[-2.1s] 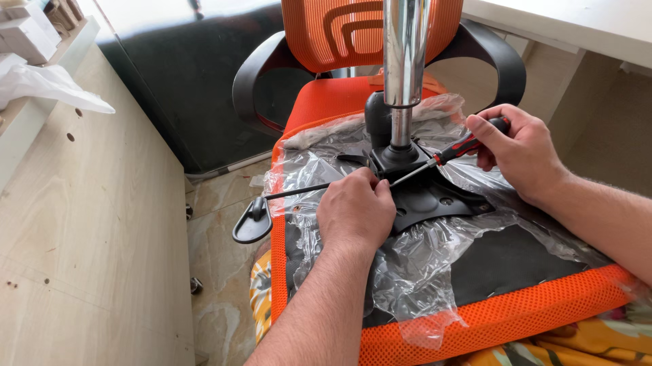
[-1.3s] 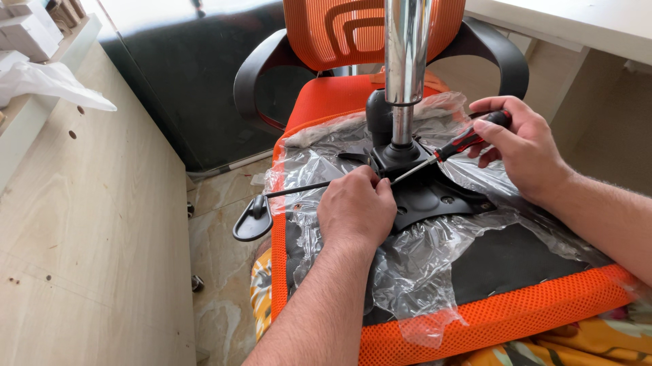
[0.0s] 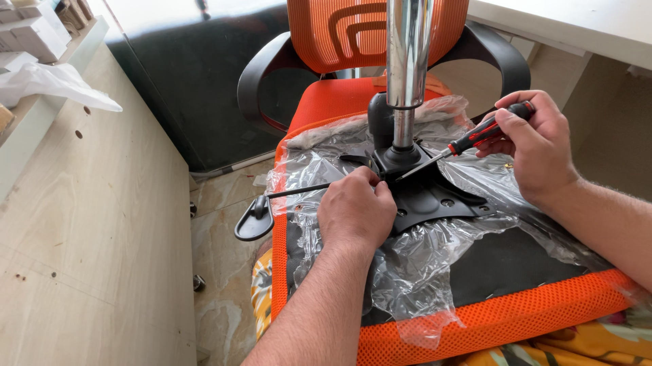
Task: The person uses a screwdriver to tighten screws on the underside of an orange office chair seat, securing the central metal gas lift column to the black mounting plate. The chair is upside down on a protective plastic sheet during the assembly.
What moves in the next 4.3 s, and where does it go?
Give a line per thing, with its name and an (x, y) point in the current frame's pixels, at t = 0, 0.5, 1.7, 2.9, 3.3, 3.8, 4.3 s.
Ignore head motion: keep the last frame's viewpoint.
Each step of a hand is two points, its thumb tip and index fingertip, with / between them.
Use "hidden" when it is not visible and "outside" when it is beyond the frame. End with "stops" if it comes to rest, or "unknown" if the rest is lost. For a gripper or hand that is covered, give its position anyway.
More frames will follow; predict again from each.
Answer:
red and black screwdriver: (469, 140) (465, 144) (461, 146) (459, 159) (462, 156) (460, 156) (455, 157)
right hand: (505, 111)/(502, 107) (505, 121)/(501, 108) (503, 122)/(494, 120) (498, 129)/(493, 134) (504, 126)/(494, 136) (505, 126)/(491, 132) (487, 122)/(477, 138)

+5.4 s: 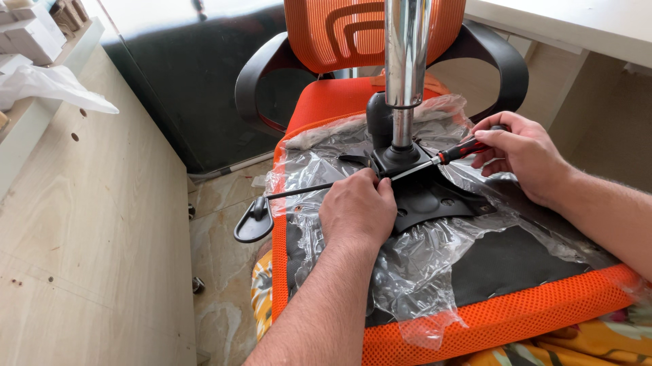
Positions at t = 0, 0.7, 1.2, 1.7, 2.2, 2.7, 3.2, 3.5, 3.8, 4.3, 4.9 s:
right hand: (482, 130)/(479, 132) (475, 129)/(478, 138) (476, 127)/(477, 140) (482, 129)/(478, 133) (482, 128)/(478, 133) (478, 126)/(477, 137) (483, 127)/(478, 133) (480, 125)/(477, 133) (480, 124)/(477, 134) (482, 122)/(475, 135) (492, 118)/(471, 135)

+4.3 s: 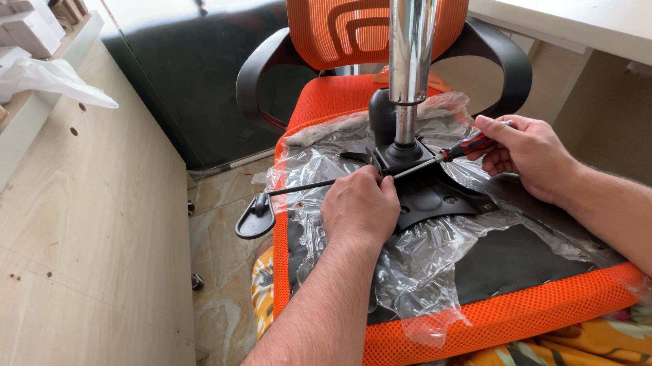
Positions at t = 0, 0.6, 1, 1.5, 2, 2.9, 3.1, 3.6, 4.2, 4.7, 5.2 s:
red and black screwdriver: (455, 150) (455, 151) (455, 149) (456, 152) (455, 150) (485, 126) (491, 111) (479, 129) (476, 136) stops
right hand: (485, 121)/(478, 134) (495, 116)/(474, 134) (499, 124)/(481, 125) (489, 124)/(482, 129) (491, 123)/(485, 124) (527, 94)/(525, 104) (540, 89)/(541, 97) (509, 113)/(514, 114) (489, 131)/(500, 124) (489, 132)/(496, 128) (495, 121)/(502, 125)

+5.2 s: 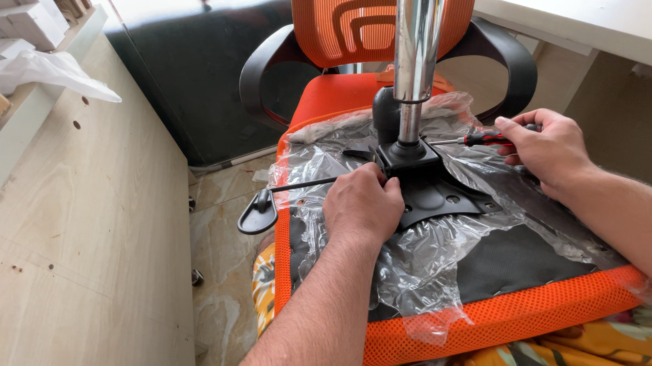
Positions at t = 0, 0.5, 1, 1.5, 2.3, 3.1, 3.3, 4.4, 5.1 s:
red and black screwdriver: (481, 138) (488, 127) (483, 131) (480, 132) (482, 131) stops
right hand: (500, 123)/(507, 127) (513, 115)/(522, 116) (505, 122)/(514, 119) (503, 120)/(509, 122) (507, 119)/(512, 121) (508, 118)/(514, 122) (510, 118)/(515, 121) (508, 116)/(515, 120) (515, 114)/(519, 113)

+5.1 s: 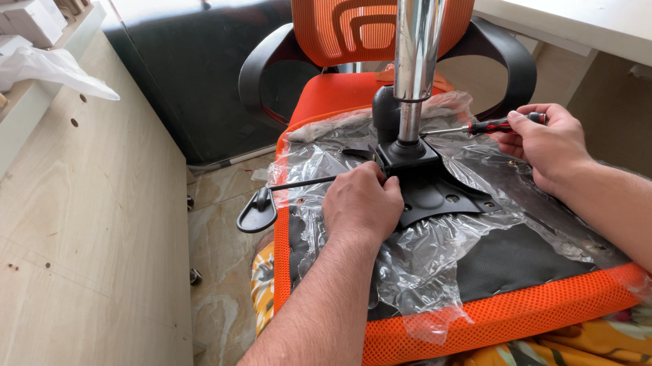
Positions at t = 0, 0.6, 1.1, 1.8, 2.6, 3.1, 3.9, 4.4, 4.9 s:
red and black screwdriver: (484, 127) (485, 129) (484, 129) (484, 128) (483, 128) (480, 123) (549, 101) (581, 124) (579, 119)
right hand: (515, 114)/(519, 113) (516, 111)/(518, 122) (513, 114)/(516, 121) (517, 108)/(518, 121) (516, 113)/(510, 124) (513, 106)/(515, 116) (598, 76)/(585, 95) (641, 89)/(591, 95) (623, 87)/(589, 89)

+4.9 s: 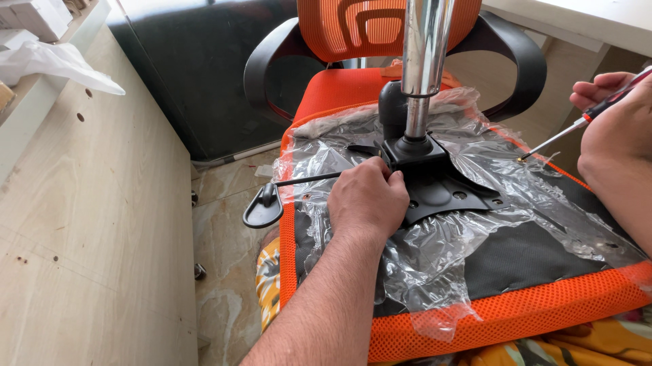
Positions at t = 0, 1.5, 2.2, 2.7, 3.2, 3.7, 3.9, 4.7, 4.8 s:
red and black screwdriver: (589, 116) (547, 92) (548, 94) (549, 93) (545, 93) (544, 94) (542, 94) (547, 92) (549, 93)
right hand: (636, 83)/(600, 85) (569, 76)/(538, 97) (571, 72)/(532, 103) (571, 75)/(537, 104) (569, 78)/(533, 103) (566, 83)/(534, 105) stops

